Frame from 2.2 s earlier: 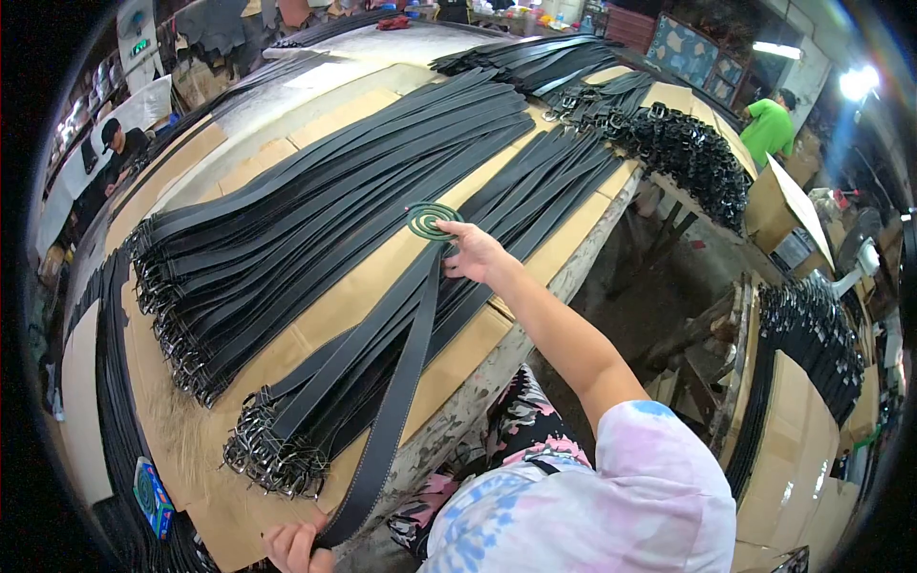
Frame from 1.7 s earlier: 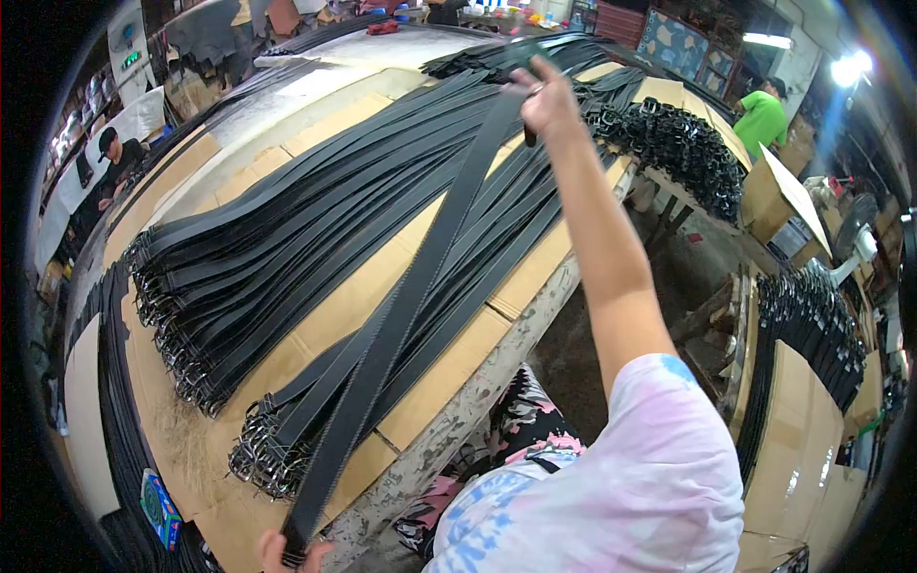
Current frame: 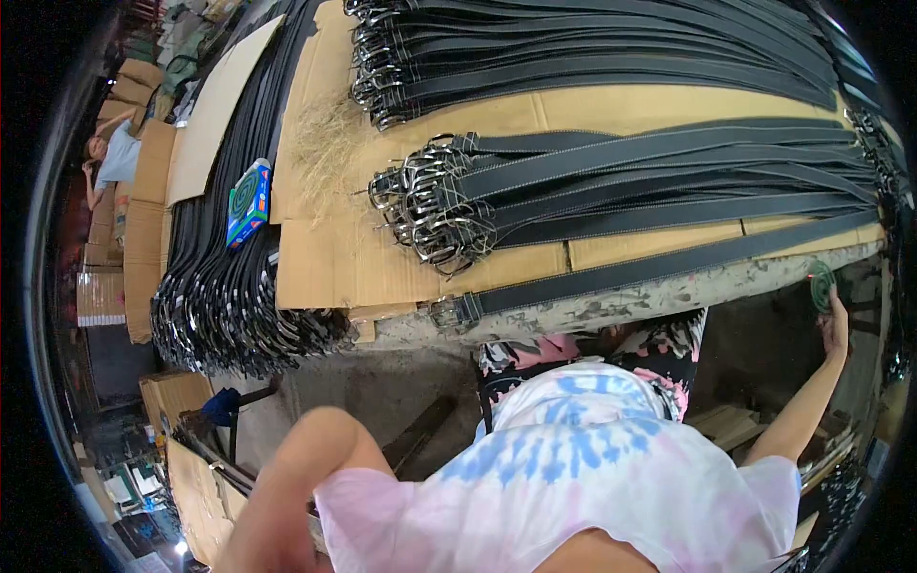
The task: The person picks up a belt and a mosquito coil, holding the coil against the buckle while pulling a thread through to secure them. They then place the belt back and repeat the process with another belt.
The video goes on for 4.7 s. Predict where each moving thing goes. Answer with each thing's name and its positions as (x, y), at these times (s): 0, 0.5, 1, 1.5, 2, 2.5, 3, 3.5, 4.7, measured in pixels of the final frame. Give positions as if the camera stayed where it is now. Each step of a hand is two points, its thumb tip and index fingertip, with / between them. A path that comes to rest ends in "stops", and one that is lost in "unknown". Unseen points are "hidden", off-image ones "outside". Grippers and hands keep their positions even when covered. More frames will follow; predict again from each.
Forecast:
green spiral mosquito coil: (822, 286) (826, 273) (830, 255) (610, 166) (518, 162) (470, 206) (468, 210) (466, 212) (486, 180)

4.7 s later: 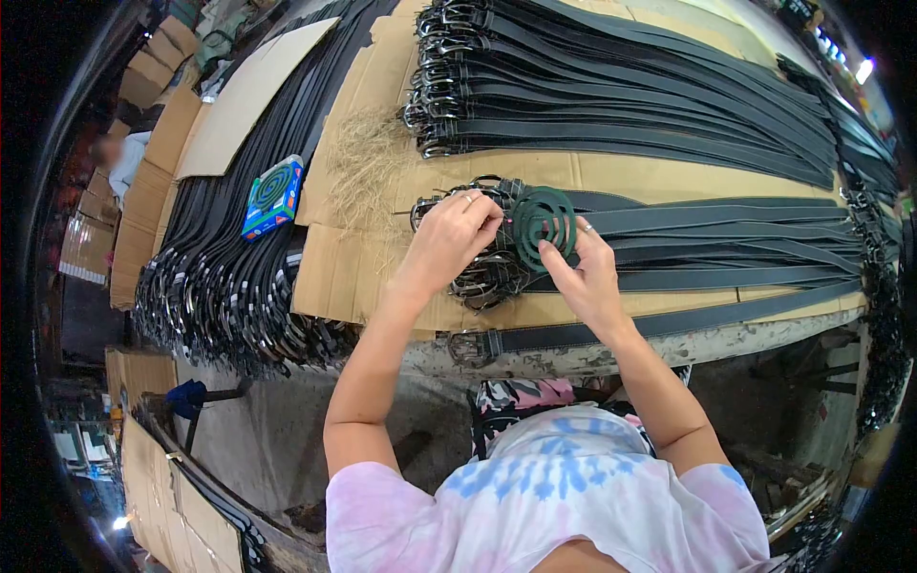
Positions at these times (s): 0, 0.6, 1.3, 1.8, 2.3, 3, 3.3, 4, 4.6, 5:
green spiral mosquito coil: (543, 226) (554, 228) (557, 249) (545, 251) (548, 245) (511, 227) (524, 226) (565, 203) (535, 207) (508, 216)
left hand: (495, 223)/(491, 216) (475, 220)/(479, 207) (494, 244)/(496, 237) (496, 243)/(497, 235) (483, 230)/(486, 223) (474, 229)/(472, 219) (456, 237)/(454, 226) (450, 203)/(458, 200) (481, 206)/(474, 199) (461, 206)/(454, 210)
right hand: (547, 245)/(542, 234) (556, 247)/(553, 235) (557, 270)/(556, 251) (546, 275)/(545, 253) (549, 266)/(548, 247) (511, 248)/(512, 235) (529, 246)/(525, 231) (568, 223)/(565, 202) (539, 221)/(532, 212) (516, 234)/(512, 222)

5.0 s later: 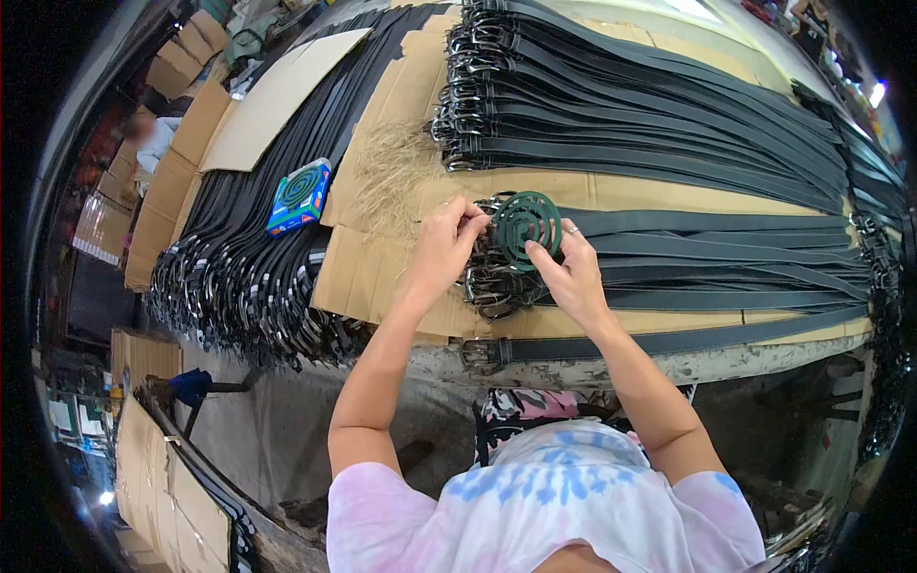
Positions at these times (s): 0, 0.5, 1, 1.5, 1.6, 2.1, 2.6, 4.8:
green spiral mosquito coil: (526, 229) (555, 220) (551, 228) (547, 230) (539, 238) (535, 248) (557, 243) hidden
black belt with metal buckle: (692, 222) (692, 222) (692, 222) (692, 222) (692, 222) (692, 222) (692, 222) (688, 338)
left hand: (482, 218)/(475, 221) (502, 247)/(494, 229) (502, 234)/(495, 234) (492, 233)/(486, 233) (485, 231)/(481, 232) (482, 229)/(480, 231) (515, 259)/(504, 254) (512, 361)/(526, 324)
right hand: (532, 246)/(529, 236) (558, 234)/(552, 230) (555, 243)/(550, 232) (551, 247)/(547, 234) (548, 253)/(544, 239) (542, 266)/(538, 250) (566, 258)/(562, 239) unknown

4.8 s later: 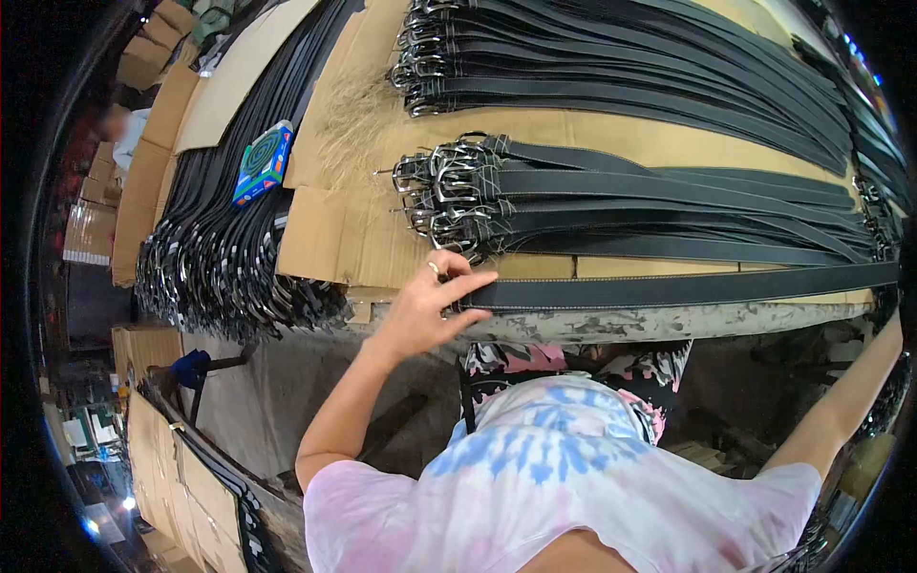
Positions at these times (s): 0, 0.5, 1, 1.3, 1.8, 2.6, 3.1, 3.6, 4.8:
green spiral mosquito coil: hidden (814, 328) (819, 345) (815, 323) (630, 192) (519, 216) (515, 221) (556, 208) (549, 202)
black belt with metal buckle: (681, 289) (713, 292) (679, 289) stops
left hand: (481, 316)/(492, 276) (483, 313)/(481, 282) (457, 202)/(456, 181) (464, 195)/(466, 177) (467, 190)/(461, 183) (471, 222)/(467, 209) (469, 224)/(466, 211) (466, 182)/(471, 173) (476, 188)/(483, 182)

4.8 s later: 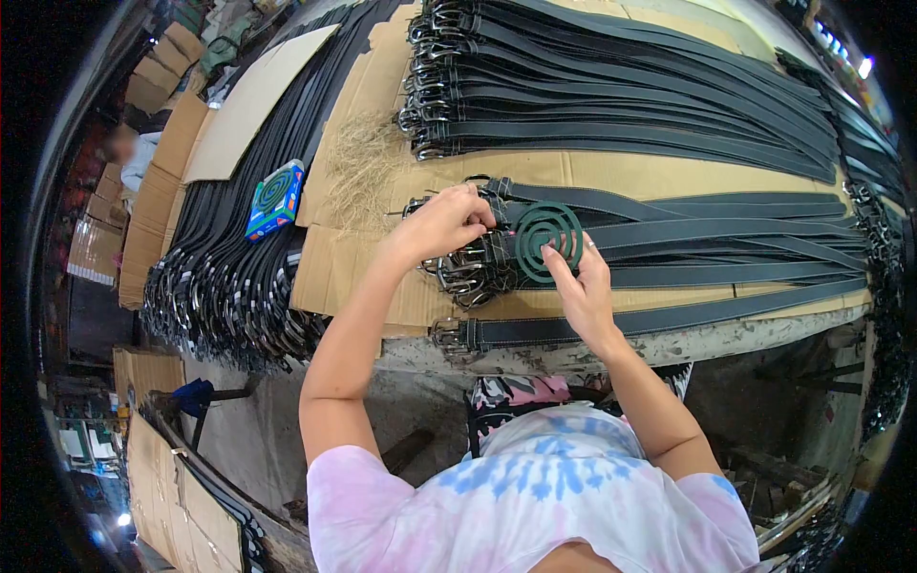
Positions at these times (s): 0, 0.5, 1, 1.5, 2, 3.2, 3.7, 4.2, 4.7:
green spiral mosquito coil: (549, 241) (545, 242) (539, 242) (556, 243) (554, 259) (542, 265) (542, 266) (541, 251) (509, 244)
left hand: (481, 229)/(487, 223) (496, 233)/(492, 227) (494, 237)/(487, 230) (482, 232)/(491, 225) (491, 255)/(500, 243) (495, 257)/(495, 247) (495, 256)/(494, 246) (481, 249)/(482, 239) (472, 246)/(470, 237)
right hand: (550, 252)/(547, 244) (548, 252)/(546, 246) (539, 255)/(539, 249) (556, 254)/(551, 250) (554, 270)/(550, 257) (544, 280)/(542, 260) (543, 280)/(542, 262) (540, 267)/(539, 249) (508, 259)/(510, 248)

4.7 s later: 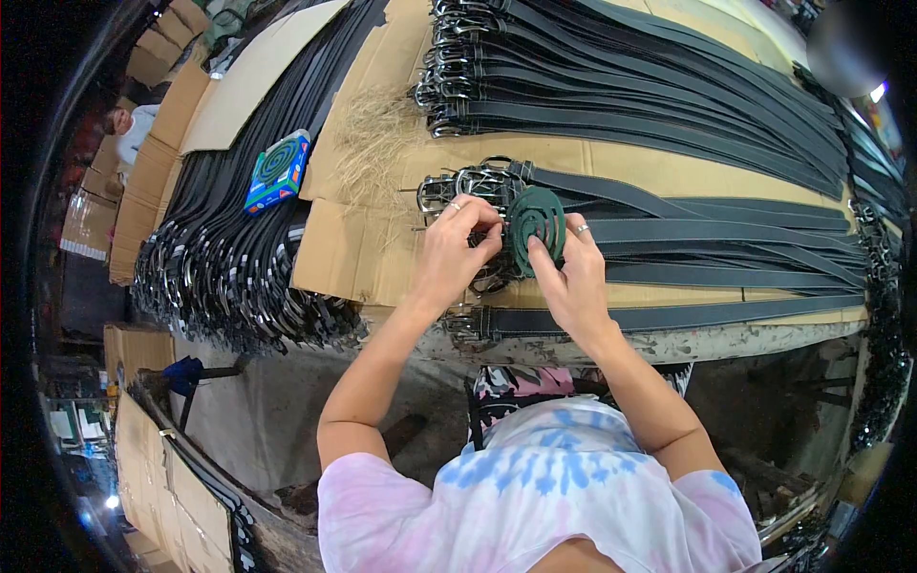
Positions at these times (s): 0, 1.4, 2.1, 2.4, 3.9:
green spiral mosquito coil: (536, 231) (562, 216) (564, 225) (561, 226) (542, 221)
black belt with metal buckle: (685, 231) (692, 213) stops
left hand: (494, 230)/(493, 220) (480, 217)/(487, 214) (511, 214)/(501, 213) (511, 213)/(505, 212) (498, 210)/(496, 209)
right hand: (535, 246)/(536, 235) (563, 227)/(557, 225) (566, 230)/(561, 230) (563, 232)/(558, 233) (546, 229)/(543, 224)

